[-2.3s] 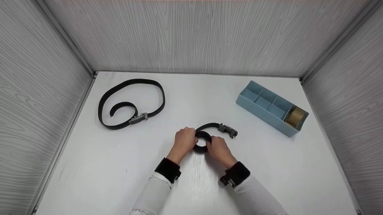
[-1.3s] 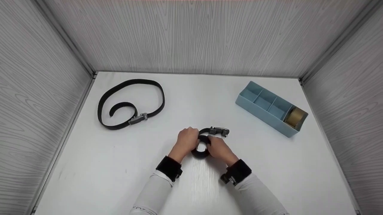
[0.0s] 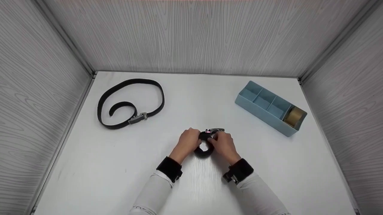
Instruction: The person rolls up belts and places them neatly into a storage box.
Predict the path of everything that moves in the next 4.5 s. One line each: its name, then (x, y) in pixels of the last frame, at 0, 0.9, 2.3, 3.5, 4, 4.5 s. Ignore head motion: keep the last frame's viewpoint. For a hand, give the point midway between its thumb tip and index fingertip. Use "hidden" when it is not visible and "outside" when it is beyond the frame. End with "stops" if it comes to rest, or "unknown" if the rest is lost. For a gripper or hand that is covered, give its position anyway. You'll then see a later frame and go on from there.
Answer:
black belt with dark metal buckle: (206, 142) (209, 144) (211, 145) (269, 107) (285, 99) (277, 102)
left hand: (196, 137) (204, 131) (207, 131) (181, 135) stops
right hand: (209, 137) (212, 134) (211, 134) (271, 97) (290, 90) (282, 95)

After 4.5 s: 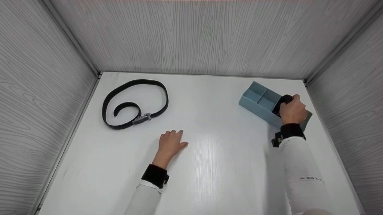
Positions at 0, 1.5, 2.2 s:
left hand: (182, 135) (183, 134) (162, 119)
right hand: (287, 97) (274, 100) (247, 107)

